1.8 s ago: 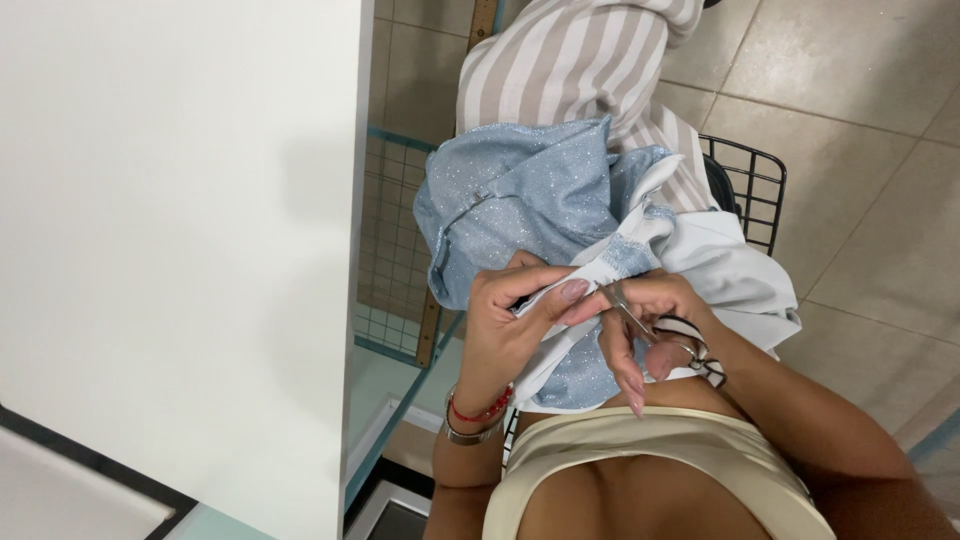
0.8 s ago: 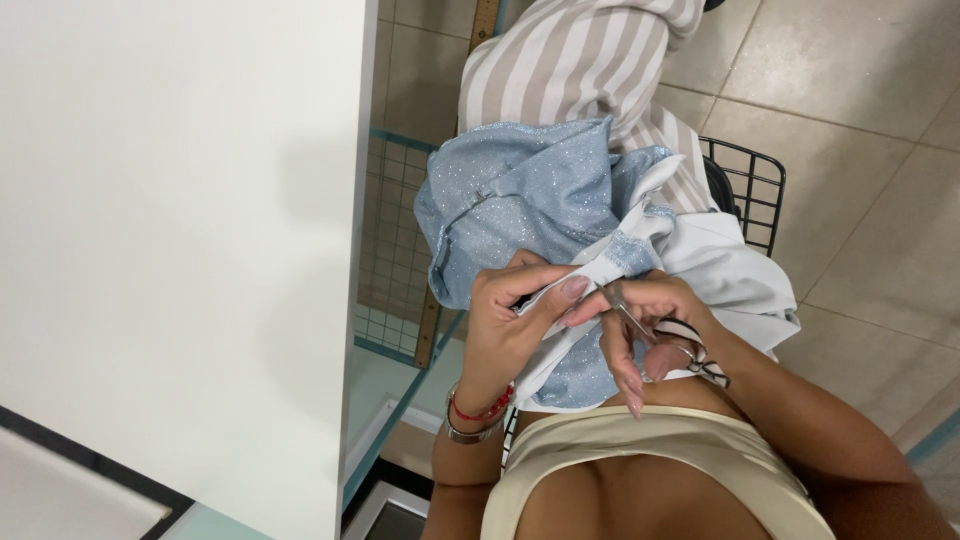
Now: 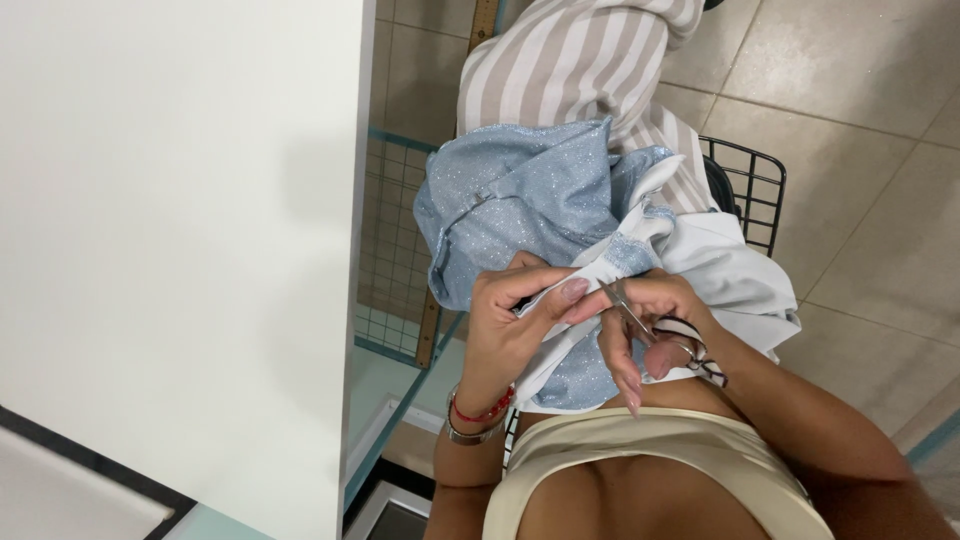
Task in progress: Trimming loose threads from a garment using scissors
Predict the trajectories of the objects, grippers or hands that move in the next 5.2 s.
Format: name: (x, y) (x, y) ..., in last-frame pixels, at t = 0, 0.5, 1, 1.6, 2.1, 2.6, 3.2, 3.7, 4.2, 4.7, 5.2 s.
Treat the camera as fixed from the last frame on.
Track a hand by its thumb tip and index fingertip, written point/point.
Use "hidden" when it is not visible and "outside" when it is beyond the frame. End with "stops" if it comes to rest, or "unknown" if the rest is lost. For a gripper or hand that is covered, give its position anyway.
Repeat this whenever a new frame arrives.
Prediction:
right hand: (653, 381)/(573, 323) (651, 377)/(574, 330) (649, 383)/(574, 331) (640, 388)/(579, 336) (634, 385)/(575, 336) (636, 381)/(572, 334) (642, 386)/(579, 334) (640, 387)/(579, 337) (639, 384)/(578, 337) (648, 374)/(590, 319) (628, 391)/(581, 342)

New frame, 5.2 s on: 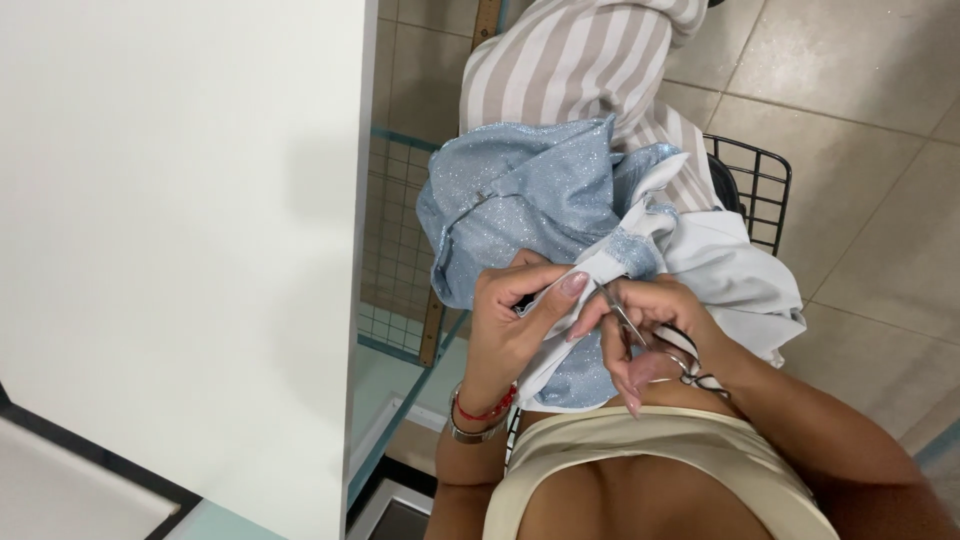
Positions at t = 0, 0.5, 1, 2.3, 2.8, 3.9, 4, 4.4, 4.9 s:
small metal scissors with striped ribbon: (641, 336) (640, 336) (640, 333) (641, 334) (703, 301) (641, 332) stops
right hand: (630, 388)/(583, 339) (636, 385)/(580, 338) (636, 384)/(576, 334) (634, 383)/(578, 332) (706, 354)/(633, 291) (638, 378)/(579, 336) stops

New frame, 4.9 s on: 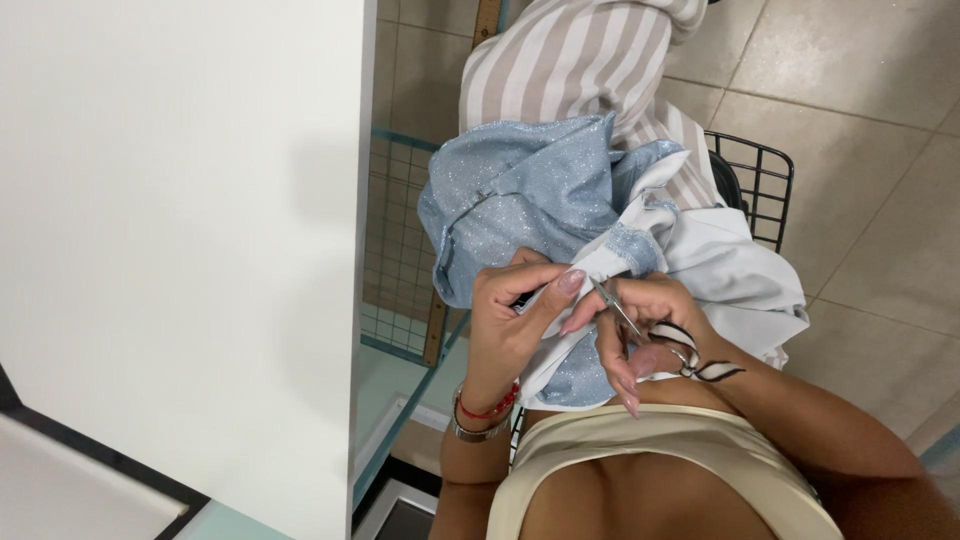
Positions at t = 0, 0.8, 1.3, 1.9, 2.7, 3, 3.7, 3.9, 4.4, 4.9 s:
small metal scissors with striped ribbon: (639, 332) (640, 332) (746, 297) (682, 292) (686, 293) (688, 307) (690, 307) (691, 307) (693, 307) (701, 301)
left hand: (569, 280)/(590, 278) (574, 281)/(595, 284) (578, 285)/(589, 276) (580, 316)/(594, 315) (618, 290)/(595, 285) (595, 277)/(575, 279) (589, 265)/(569, 268) (614, 294)/(579, 262) (628, 311)/(617, 283) (628, 277)/(635, 273)
right hand: (633, 377)/(573, 337) (638, 382)/(579, 335) (708, 332)/(695, 292) (641, 265)/(649, 273) (637, 301)/(651, 287) (629, 297)/(629, 319) (643, 300)/(635, 312) (638, 299)/(630, 313) (645, 306)/(633, 304) (672, 284)/(656, 289)

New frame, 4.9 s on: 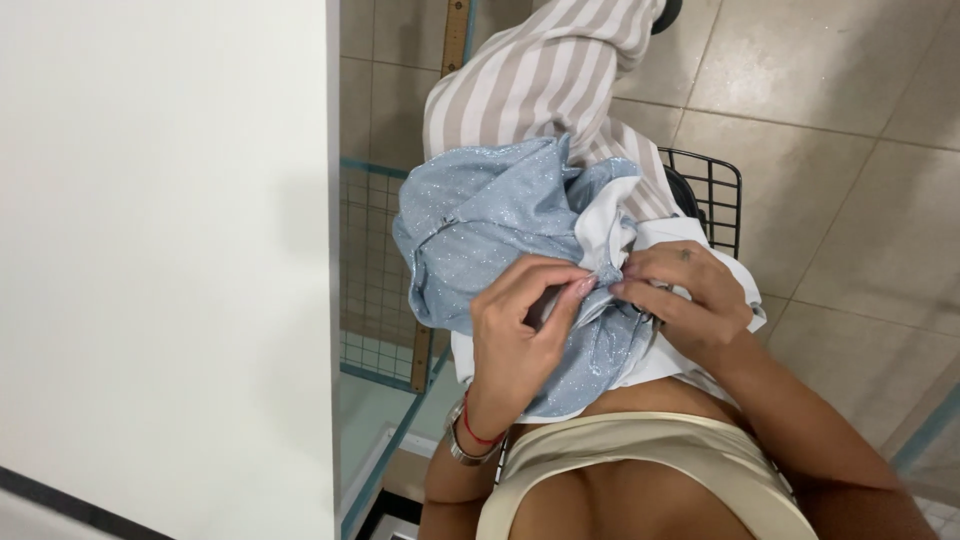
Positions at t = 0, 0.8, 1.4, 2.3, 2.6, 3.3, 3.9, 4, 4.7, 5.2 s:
sparkly light blue garment with white lining: (559, 252) (580, 241) (583, 239) (581, 245) (581, 266) (577, 296) (562, 294) (561, 293) stops
small metal scissors with striped ribbon: (657, 300) (616, 331) (613, 334) (698, 303) (652, 279) (629, 241) (658, 282) (656, 285) (657, 277) (633, 307)
left hand: (586, 281)/(592, 277) (593, 266)/(596, 262) (596, 268)/(599, 264) (558, 275)/(566, 261) (523, 233)/(456, 132) (500, 272)/(461, 222) (556, 270)/(531, 270) (552, 272)/(527, 272) (543, 276)/(518, 273) (605, 283)/(553, 271)
right hand: (630, 286)/(615, 292) (583, 347)/(582, 361) (575, 350)/(583, 365) (646, 303)/(649, 297) (604, 273)/(621, 259) (577, 232)/(605, 216) (610, 275)/(615, 253) (609, 282)/(614, 260) (603, 283)/(609, 264) (601, 291)/(603, 277)

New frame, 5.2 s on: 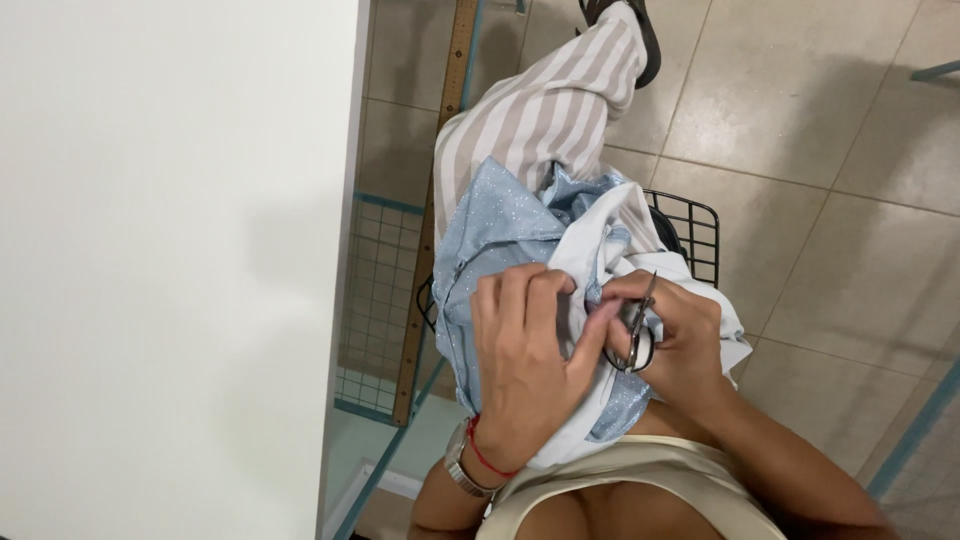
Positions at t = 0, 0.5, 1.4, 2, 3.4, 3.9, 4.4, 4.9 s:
sparkly light blue garment with white lining: (576, 307) (578, 297) (583, 288) (609, 294) (609, 292) (610, 298) stops
small metal scissors with striped ribbon: (636, 328) (659, 315) (639, 326) (668, 434) (626, 393) (632, 401) (633, 393) (632, 387)
left hand: (617, 302)/(568, 291) (585, 298)/(582, 301) (591, 347)/(585, 352) (595, 334)/(584, 339) (593, 327)/(587, 338) (592, 328)/(588, 334) (598, 322)/(589, 324) (603, 324)/(594, 326)
right hand: (606, 313)/(608, 300) (606, 310)/(612, 304) (604, 341)/(602, 327) (630, 508)/(587, 413) (580, 423)/(585, 400) (580, 431)/(588, 412) (585, 421)/(589, 407) (586, 411)/(589, 404)

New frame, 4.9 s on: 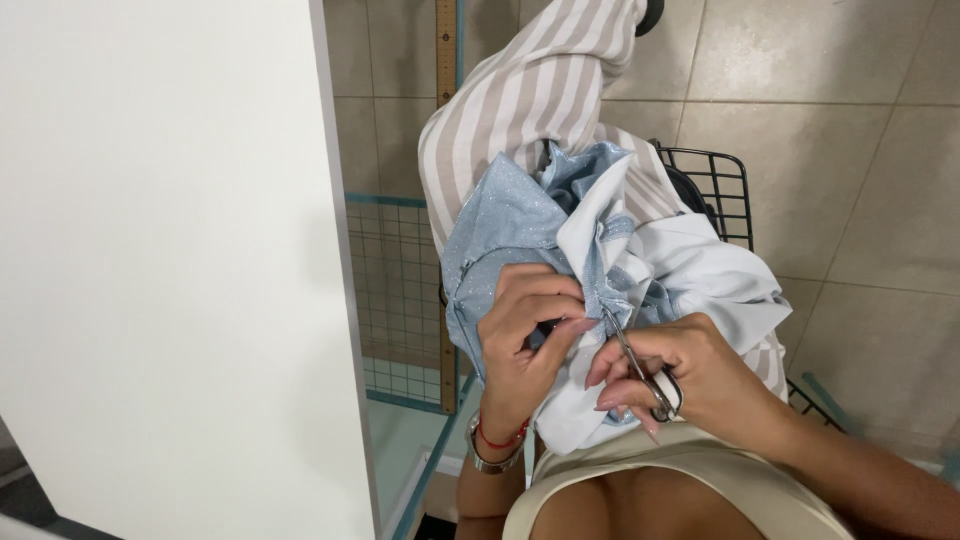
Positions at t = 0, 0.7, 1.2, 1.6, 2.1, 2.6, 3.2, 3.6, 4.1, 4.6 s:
small metal scissors with striped ribbon: (641, 370) (633, 375) (634, 375) (636, 371) (657, 311) (660, 325) (673, 390) (660, 381) (655, 372) (712, 338)
left hand: (594, 312)/(584, 314) (594, 314)/(586, 317) (592, 315)/(586, 317) (585, 312)/(578, 315) (572, 305)/(572, 302) (579, 293)/(576, 310) (619, 316)/(617, 317) (615, 315)/(617, 315) (617, 314)/(617, 315) (612, 312)/(611, 310)
right hand: (593, 400)/(598, 391) (590, 393)/(594, 393) (589, 400)/(596, 397) (585, 396)/(605, 403) (605, 291)/(613, 292) (607, 304)/(615, 298) (629, 419)/(629, 379) (616, 403)/(617, 370) (606, 393)/(629, 373) (649, 329)/(664, 304)

